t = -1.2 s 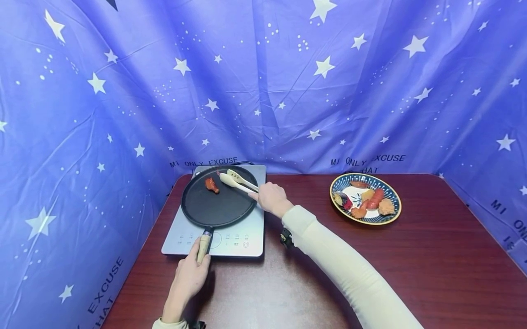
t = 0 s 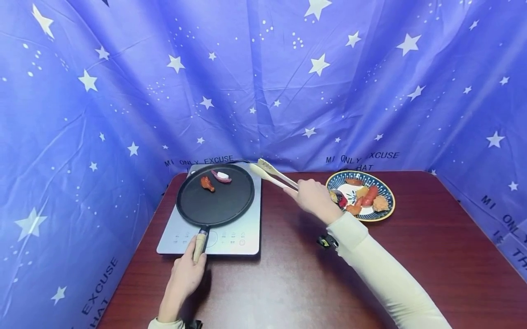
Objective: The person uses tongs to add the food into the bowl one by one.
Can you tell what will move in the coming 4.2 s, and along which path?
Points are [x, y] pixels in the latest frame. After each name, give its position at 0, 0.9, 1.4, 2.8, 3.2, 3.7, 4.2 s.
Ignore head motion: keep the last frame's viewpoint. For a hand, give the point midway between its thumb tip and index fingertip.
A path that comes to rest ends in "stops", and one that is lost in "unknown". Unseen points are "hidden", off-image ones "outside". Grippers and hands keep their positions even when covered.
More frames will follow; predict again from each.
cream-tipped kitchen tongs: [280, 179] [334, 192] [354, 200] [364, 201] stops
mussel in dark shell: [335, 196] [335, 196] [335, 196] [342, 191] [344, 187] [349, 182] [346, 183]
right hand: [300, 192] [357, 209] [374, 216] [388, 219] [388, 214] [391, 214] [391, 220]

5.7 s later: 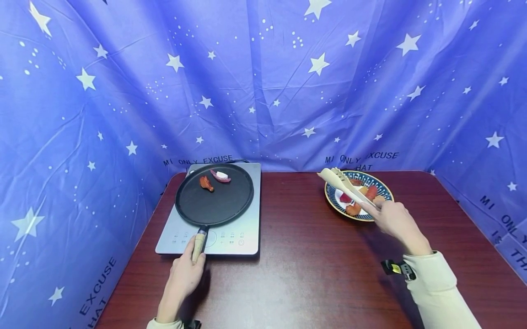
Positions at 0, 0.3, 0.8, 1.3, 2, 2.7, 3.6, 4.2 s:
cream-tipped kitchen tongs: [352, 192] [346, 190] [333, 187] [321, 185] [296, 183] [267, 192] [248, 206] [241, 208]
mussel in dark shell: [329, 175] [321, 173] [310, 171] [298, 170] [273, 170] [242, 182] [226, 198] [219, 200]
right hand: [378, 210] [371, 210] [359, 207] [348, 204] [323, 201] [293, 209] [273, 219] [266, 220]

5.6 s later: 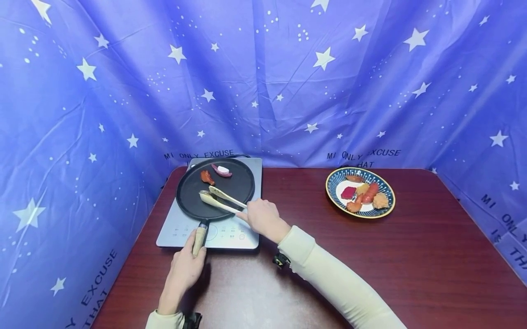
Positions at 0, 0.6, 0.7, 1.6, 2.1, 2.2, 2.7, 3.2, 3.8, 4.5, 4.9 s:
cream-tipped kitchen tongs: [228, 203] [224, 201] [223, 200] [219, 196] [217, 196] [216, 194] [235, 181] [284, 182] [330, 188] [365, 194] [365, 198]
right hand: [251, 217] [246, 215] [245, 214] [240, 209] [239, 209] [239, 207] [259, 197] [306, 199] [354, 209] [386, 216] [386, 219]

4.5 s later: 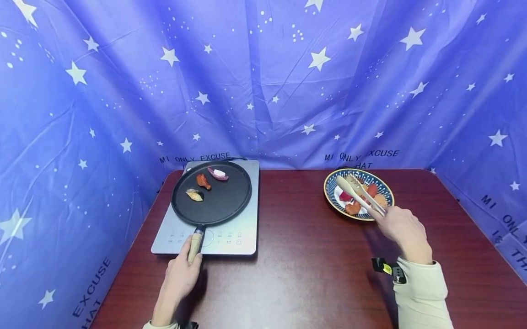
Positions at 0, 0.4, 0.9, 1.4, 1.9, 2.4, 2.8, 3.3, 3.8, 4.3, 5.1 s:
cream-tipped kitchen tongs: [363, 196] [364, 201] [360, 198] [361, 200] [360, 201] [359, 200] [359, 196] [362, 193] [362, 189] [354, 186] [326, 188]
dark red meat slice: [345, 196] [345, 196] [345, 196] [345, 196] [347, 190] [345, 189] [345, 183] [347, 175] [347, 168] [339, 167] [309, 169]
right hand: [385, 218] [385, 221] [382, 220] [385, 222] [382, 223] [381, 220] [381, 218] [383, 214] [385, 211] [379, 209] [353, 210]

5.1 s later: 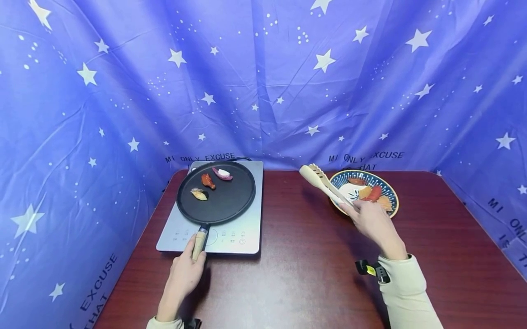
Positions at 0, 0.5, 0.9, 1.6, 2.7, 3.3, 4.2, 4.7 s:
cream-tipped kitchen tongs: [329, 189] [306, 188] [289, 190] [269, 195] [262, 189] [258, 185] [250, 183] [246, 183]
dark red meat slice: [313, 170] [288, 171] [269, 175] [249, 182] [246, 180] [243, 175] [236, 175] [233, 175]
right hand: [357, 212] [332, 210] [314, 211] [292, 213] [283, 205] [278, 199] [270, 196] [268, 197]

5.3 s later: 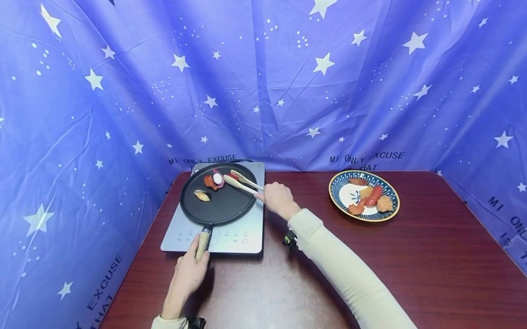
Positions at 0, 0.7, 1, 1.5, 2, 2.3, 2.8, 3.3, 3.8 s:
cream-tipped kitchen tongs: [247, 184] [249, 181] [253, 178] [281, 179] [317, 182] [339, 181] [369, 186] [381, 188] [381, 188]
right hand: [268, 197] [269, 194] [275, 191] [305, 194] [343, 198] [366, 198] [395, 202] [408, 203] [407, 200]

